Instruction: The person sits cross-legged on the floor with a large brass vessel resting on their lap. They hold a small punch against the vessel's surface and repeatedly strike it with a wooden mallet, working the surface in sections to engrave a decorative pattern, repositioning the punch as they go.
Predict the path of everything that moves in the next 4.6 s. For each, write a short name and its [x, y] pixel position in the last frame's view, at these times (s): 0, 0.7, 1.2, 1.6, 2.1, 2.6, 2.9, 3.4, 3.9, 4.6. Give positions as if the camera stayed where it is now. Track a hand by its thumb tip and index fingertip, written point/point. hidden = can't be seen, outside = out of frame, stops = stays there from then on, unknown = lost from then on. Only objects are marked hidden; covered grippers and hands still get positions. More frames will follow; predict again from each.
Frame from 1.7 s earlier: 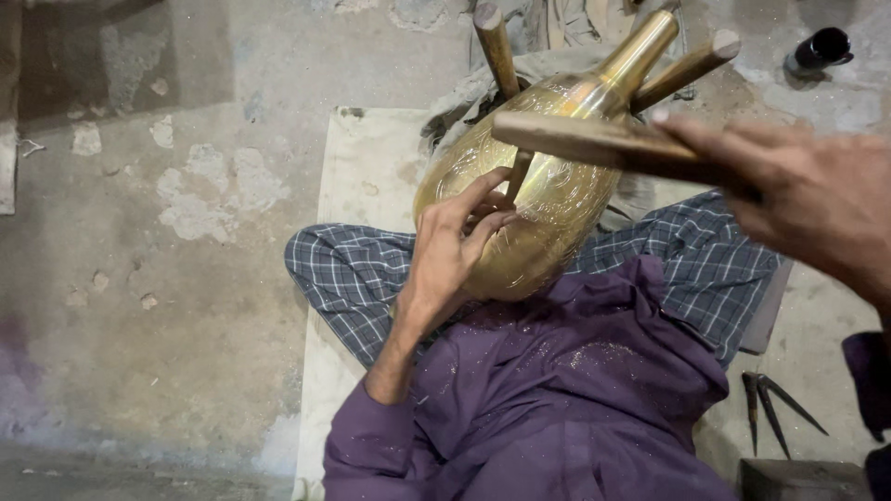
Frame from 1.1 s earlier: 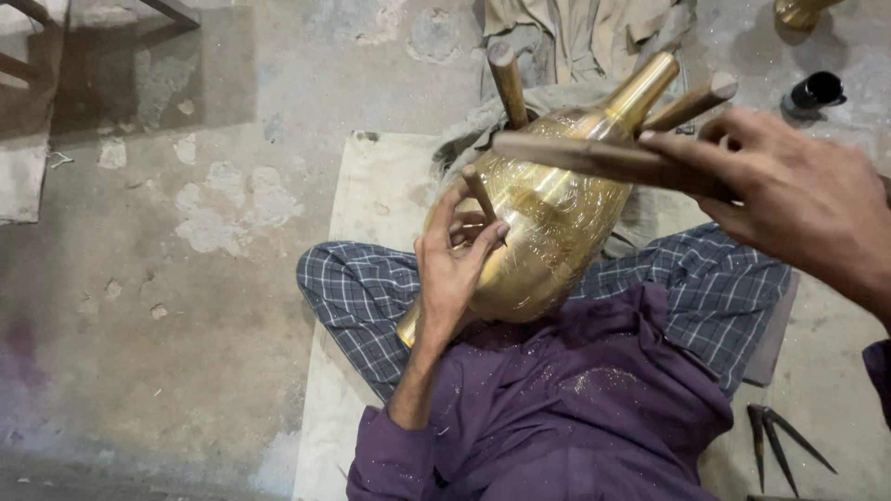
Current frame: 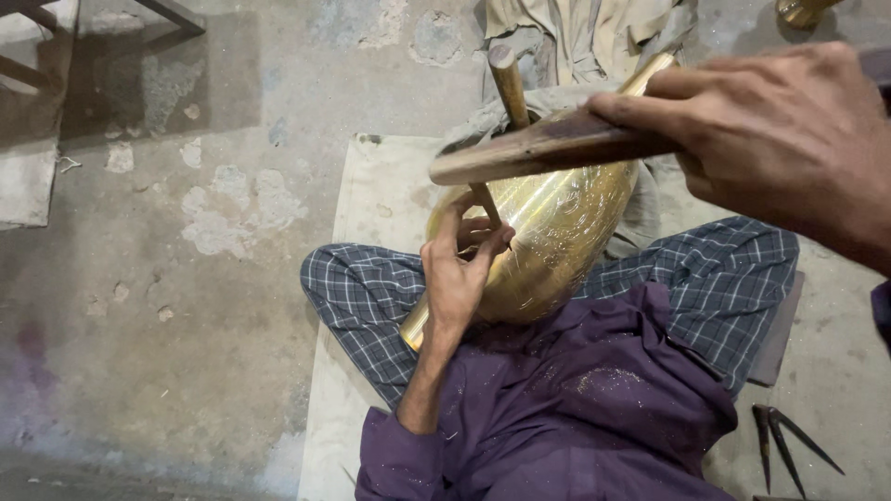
wooden mallet stick: [613, 132] [674, 135] [678, 216] [673, 225] [615, 212] [593, 176] [588, 195] [578, 199] [573, 202] [614, 222]
small metal punch: [489, 206] [476, 205] [535, 234] [547, 247] [526, 225] [485, 225] [496, 224] [494, 229] [507, 237] [515, 236]
left hand: [504, 226]/[478, 193] [490, 230]/[471, 188] [520, 259]/[539, 215] [524, 269]/[554, 229] [506, 251]/[520, 210] [491, 252]/[480, 216] [495, 253]/[484, 213] [496, 255]/[488, 217] [499, 265]/[502, 222] [506, 262]/[512, 219]
right hand: [670, 129]/[617, 97] [710, 228]/[730, 142] [656, 293]/[677, 259] [672, 281]/[697, 249] [685, 260]/[679, 207] [667, 215]/[648, 161] [672, 228]/[649, 178] [664, 228]/[646, 183] [663, 246]/[649, 195] [656, 275]/[665, 232]

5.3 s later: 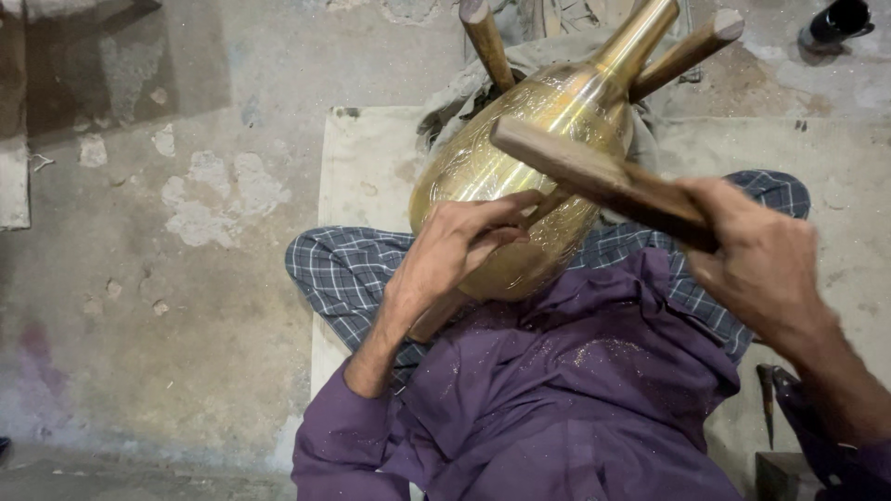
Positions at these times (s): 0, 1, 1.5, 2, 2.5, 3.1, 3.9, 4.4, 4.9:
wooden mallet stick: [615, 188] [645, 228] [645, 180] [647, 93] [621, 73] [647, 122] [653, 113] [634, 133] [608, 187]
small metal punch: [543, 209] [572, 249] [502, 187] [506, 181] [513, 168] [520, 172] [518, 157] [552, 147] [515, 182]
left hand: [518, 236]/[539, 191] [526, 247]/[569, 241] [506, 218]/[494, 168] [512, 210]/[499, 161] [522, 199]/[508, 152] [521, 192]/[510, 144] [512, 183]/[505, 132] [512, 178]/[541, 125] [475, 181]/[521, 166]
right hand: [679, 234]/[681, 192] [660, 269]/[672, 244] [676, 238]/[686, 173] [715, 163]/[693, 81] [716, 128]/[679, 59] [724, 134]/[686, 78] [741, 124]/[703, 71] [720, 182]/[725, 118] [639, 222]/[650, 192]

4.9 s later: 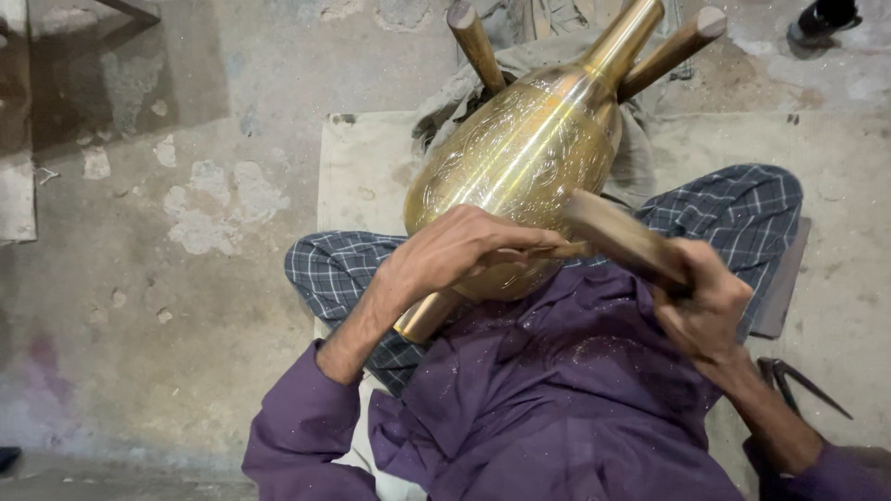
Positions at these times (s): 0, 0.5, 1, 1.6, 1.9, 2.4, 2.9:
wooden mallet stick: [633, 245] [586, 224] [533, 210] [510, 229] [495, 188] [408, 75] [253, 50]
small metal punch: [560, 252] [519, 223] [483, 213] [426, 210] [407, 181] [290, 104] [195, 109]
left hand: [525, 249]/[565, 239] [486, 232]/[515, 215] [449, 223]/[480, 206] [405, 215]/[431, 199] [372, 191]/[399, 175] [283, 125]/[286, 89] [207, 126]/[178, 89]
right hand: [661, 275]/[670, 252] [595, 259]/[608, 232] [549, 257]/[555, 208] [522, 247]/[531, 226] [509, 219]/[512, 192] [445, 103]/[436, 63] [288, 47]/[249, 16]

